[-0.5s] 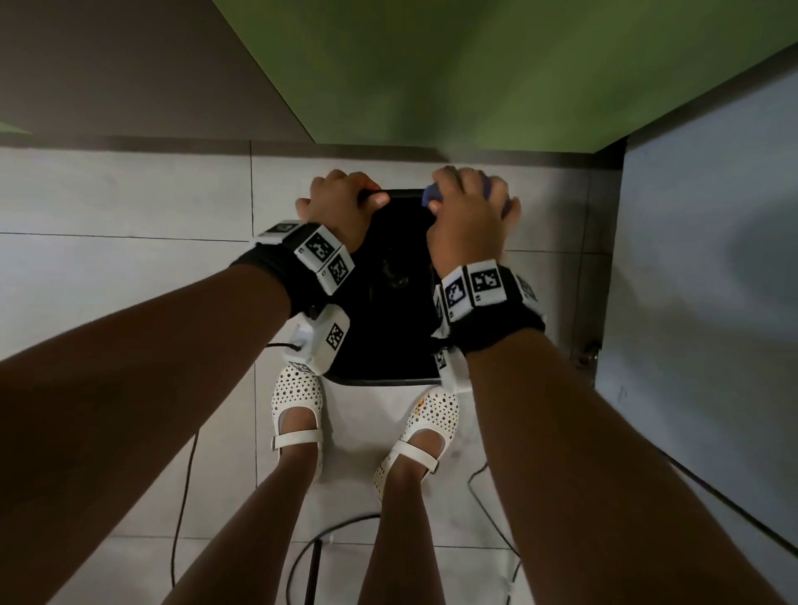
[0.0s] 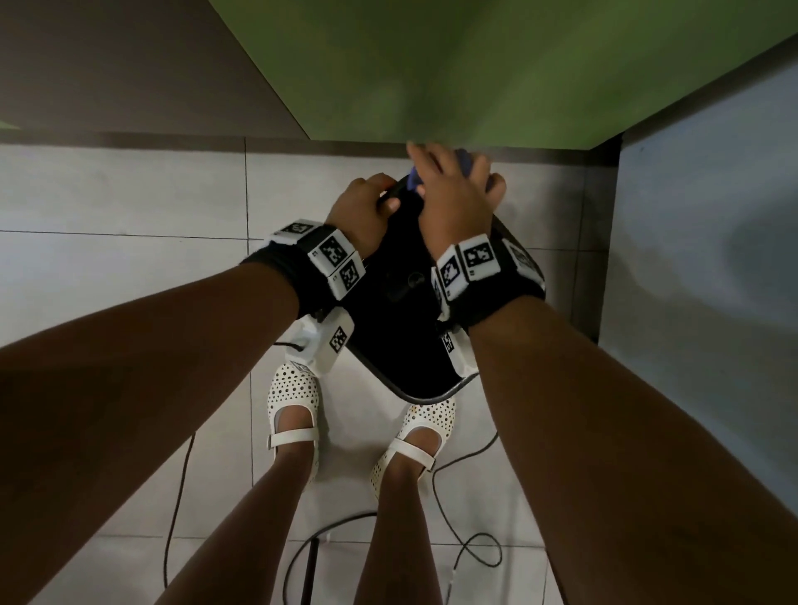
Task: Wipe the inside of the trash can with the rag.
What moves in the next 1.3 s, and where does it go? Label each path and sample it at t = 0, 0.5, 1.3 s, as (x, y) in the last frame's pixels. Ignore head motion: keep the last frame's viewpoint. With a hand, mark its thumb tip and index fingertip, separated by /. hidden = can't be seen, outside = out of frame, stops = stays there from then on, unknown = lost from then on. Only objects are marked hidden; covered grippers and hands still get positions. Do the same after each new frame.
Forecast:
black plastic trash can: (411, 289) (430, 289) (433, 277)
blue rag: (443, 167) (494, 224) (523, 256)
left hand: (395, 200)/(397, 198) (386, 198)/(387, 196) (348, 210)/(347, 211)
right hand: (431, 185)/(416, 142) (486, 246)/(497, 211) (534, 244)/(545, 232)

